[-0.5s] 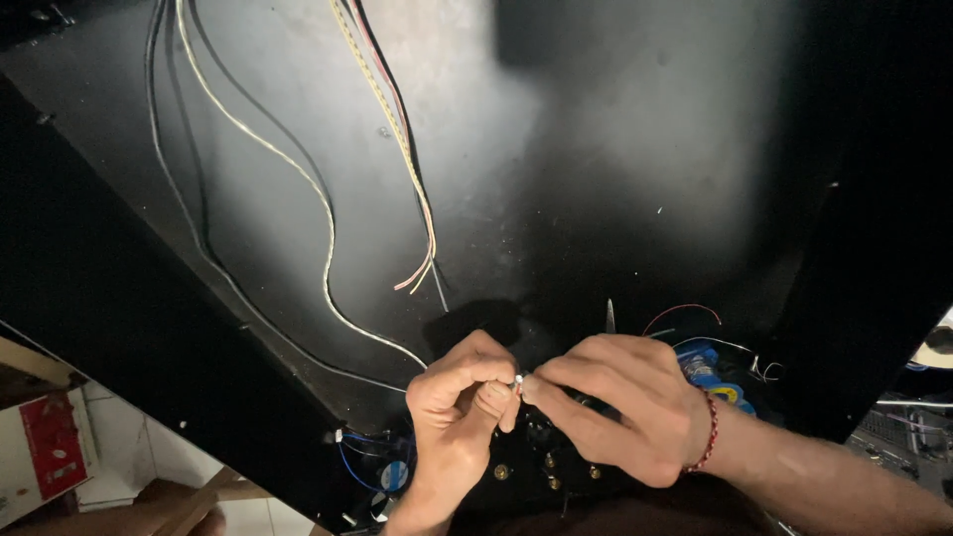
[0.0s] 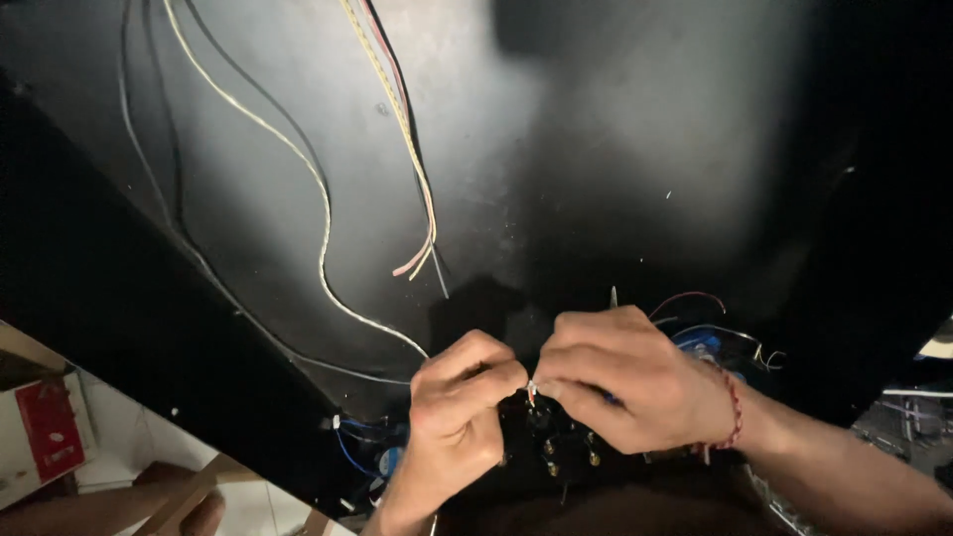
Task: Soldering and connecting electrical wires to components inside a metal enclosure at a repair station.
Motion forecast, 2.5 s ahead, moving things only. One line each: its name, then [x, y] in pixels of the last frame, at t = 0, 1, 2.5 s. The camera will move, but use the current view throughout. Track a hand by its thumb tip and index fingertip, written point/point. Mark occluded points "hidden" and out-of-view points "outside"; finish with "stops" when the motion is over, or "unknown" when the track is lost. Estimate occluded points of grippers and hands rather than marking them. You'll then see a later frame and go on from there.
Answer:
left hand: [488, 362]/[521, 384] [506, 402]/[517, 419] [505, 400]/[523, 414]

